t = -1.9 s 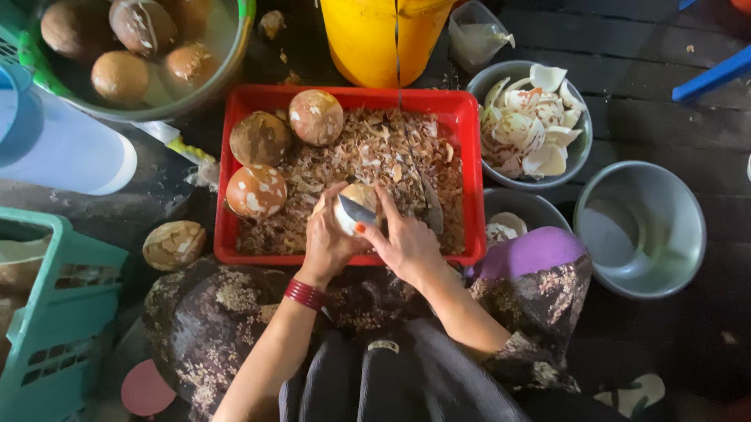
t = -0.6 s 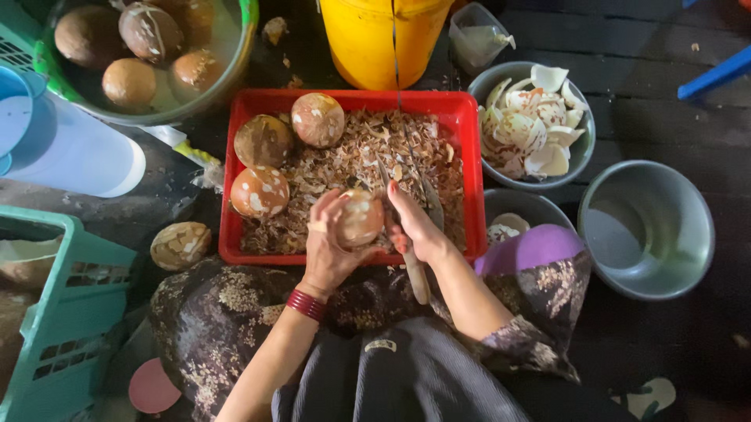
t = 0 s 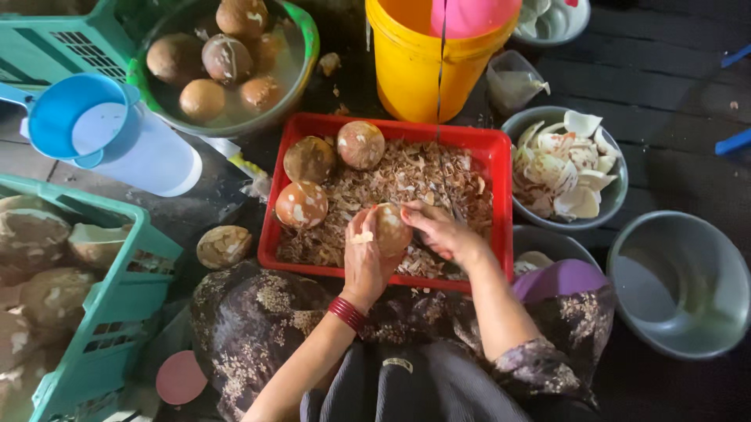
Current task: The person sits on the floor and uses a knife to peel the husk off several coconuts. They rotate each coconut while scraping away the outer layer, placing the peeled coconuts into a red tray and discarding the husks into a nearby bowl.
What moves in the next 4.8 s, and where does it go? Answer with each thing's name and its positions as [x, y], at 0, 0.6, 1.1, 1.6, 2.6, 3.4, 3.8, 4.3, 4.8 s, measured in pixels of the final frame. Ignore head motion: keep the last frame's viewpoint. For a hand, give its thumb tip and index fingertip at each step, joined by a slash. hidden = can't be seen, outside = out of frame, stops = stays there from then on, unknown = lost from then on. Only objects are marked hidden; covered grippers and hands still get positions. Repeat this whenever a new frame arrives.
long knife with wooden handle: [437, 240] [449, 174] stops
black-handled peeler: hidden hidden [425, 216] hidden hidden hidden [417, 203] [368, 239] [411, 202]
left hand: [404, 250]/[376, 206] [406, 249]/[379, 205] [403, 259]/[381, 206] [401, 252]/[374, 200] [405, 255]/[386, 211] [409, 250]/[391, 209] [406, 255]/[390, 205] [406, 246]/[399, 213] [407, 253]/[395, 208]
right hand: [408, 215]/[401, 214] [418, 242]/[421, 227] [448, 235]/[447, 215] [404, 222]/[395, 212] [399, 217]/[397, 218] [408, 224]/[406, 220] [425, 218]/[413, 221] [385, 241]/[389, 224] [409, 213]/[400, 212]

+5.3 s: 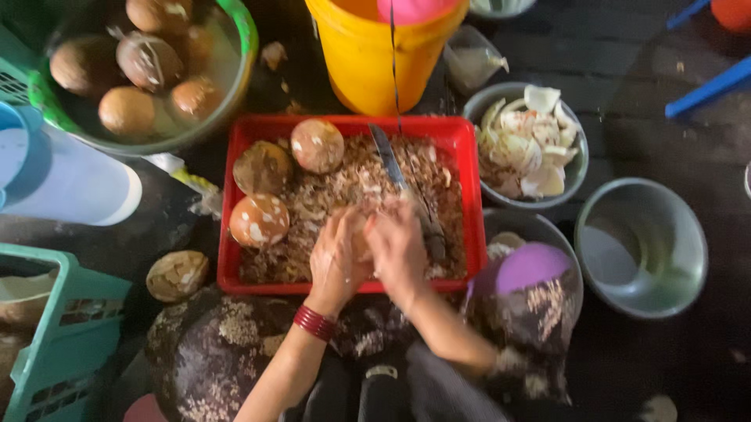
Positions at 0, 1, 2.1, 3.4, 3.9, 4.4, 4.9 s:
partly peeled coconut: [358, 240] [366, 231] [360, 229] [357, 225] stops
long knife with wooden handle: [398, 182] [398, 182] [398, 182] [398, 182] [385, 202] [373, 239] [406, 166]
black-handled peeler: [381, 198] [395, 197] hidden [383, 230] stops
right hand: [373, 216]/[370, 219] [376, 204]/[374, 212] [374, 211]/[383, 192] [394, 188]/[386, 166] [407, 211]/[412, 182] [369, 240]/[381, 201] [397, 184]/[413, 147]

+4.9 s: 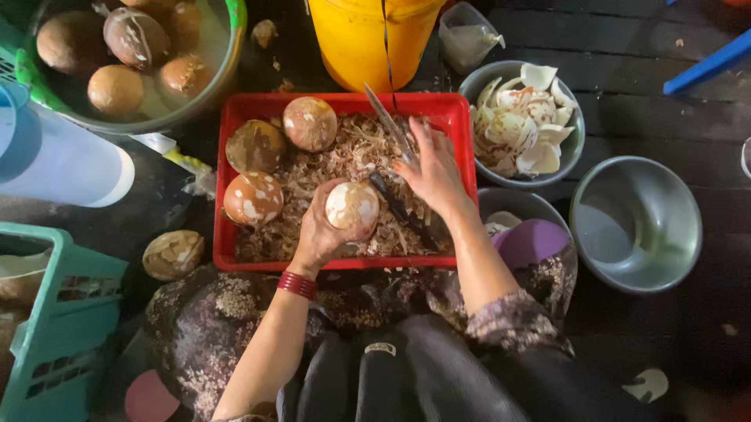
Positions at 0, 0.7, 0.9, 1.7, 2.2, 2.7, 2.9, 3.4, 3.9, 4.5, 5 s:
black-handled peeler: [397, 207] [383, 209] [392, 191] hidden hidden [372, 163] [332, 188] [367, 167] hidden hidden [368, 170]
right hand: [393, 167]/[408, 129] [377, 224]/[390, 202] [399, 189]/[400, 186] [353, 202]/[356, 202] [363, 198]/[362, 207] [386, 188]/[372, 183] [355, 200]/[357, 191] [375, 181]/[363, 183] [360, 200]/[362, 200] [380, 202]/[372, 186] [379, 189]/[367, 187]

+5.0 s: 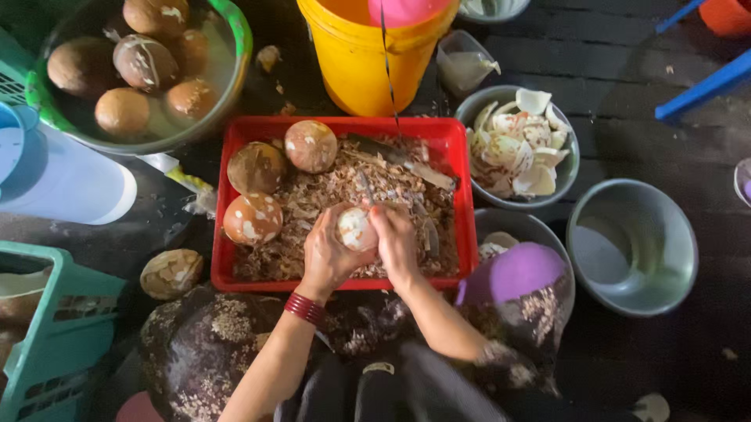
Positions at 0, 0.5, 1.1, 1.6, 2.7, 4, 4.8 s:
black-handled peeler: [368, 196] [373, 197] [349, 217] [390, 202] hidden hidden [370, 195]
left hand: [375, 245]/[349, 201] [376, 248]/[364, 207] [382, 250]/[355, 209] [374, 259]/[346, 209] [364, 248]/[344, 205] [373, 256]/[353, 215] [370, 260]/[355, 216]
right hand: [380, 207]/[369, 205] [382, 211]/[373, 216] [364, 227]/[365, 208] [393, 209]/[384, 207] [363, 216]/[361, 214] [360, 220]/[361, 213] [366, 215]/[357, 220]

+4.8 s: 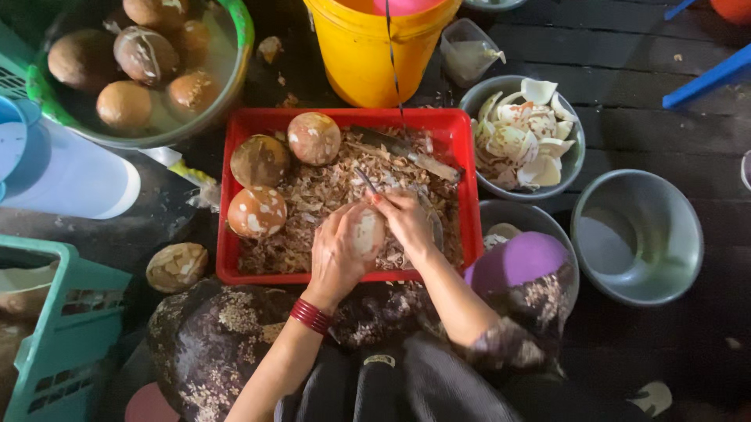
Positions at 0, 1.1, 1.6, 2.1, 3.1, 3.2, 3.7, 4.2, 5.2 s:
partly peeled coconut: [361, 231] [356, 227] [358, 226] [353, 231] [351, 217] [353, 225] [360, 223] stops
long knife with wooden handle: [408, 154] [408, 154] [408, 154] [408, 154] [408, 154] [408, 154] [401, 156] [380, 211] [393, 221]
black-handled peeler: [372, 189] hidden hidden [370, 189] [370, 197] [392, 206] [460, 208] stops
left hand: [372, 253]/[357, 210] [374, 249]/[346, 197] [376, 256]/[351, 206] [358, 254]/[352, 201] [372, 239]/[337, 194] [372, 251]/[345, 201] [369, 255]/[352, 197] stops
right hand: [367, 209]/[359, 213] [359, 233]/[361, 228] [369, 202]/[358, 208] [380, 195]/[372, 196] [377, 217]/[380, 210] [395, 216]/[394, 221] [410, 162]/[401, 143] [393, 211]/[394, 169] [375, 208]/[382, 184]

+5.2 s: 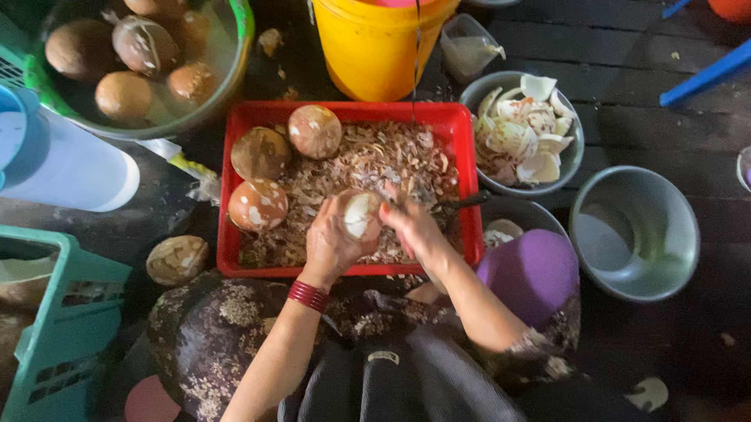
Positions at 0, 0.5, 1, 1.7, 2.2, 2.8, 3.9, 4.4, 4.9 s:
long knife with wooden handle: [401, 213] [382, 216] [374, 191] [392, 213] [405, 243] [381, 221] [377, 207] [395, 163] [397, 161]
black-handled peeler: [458, 203] [458, 203] [458, 203] [458, 203] [458, 203] [458, 203] [458, 203] [458, 203] [433, 210]
left hand: [376, 238]/[354, 188] [382, 239]/[354, 196] [384, 214]/[353, 180] [373, 240]/[356, 192] [378, 246]/[364, 198] [381, 233]/[348, 194] [381, 237]/[356, 197] [377, 230]/[344, 196] [375, 243]/[345, 193]
right hand: [379, 203]/[384, 179] [368, 221]/[385, 191] [376, 188]/[378, 180] [383, 212]/[381, 199] [402, 190]/[388, 197] [376, 225]/[393, 183] [376, 212]/[388, 194] [418, 202]/[409, 181] [438, 222]/[441, 201]

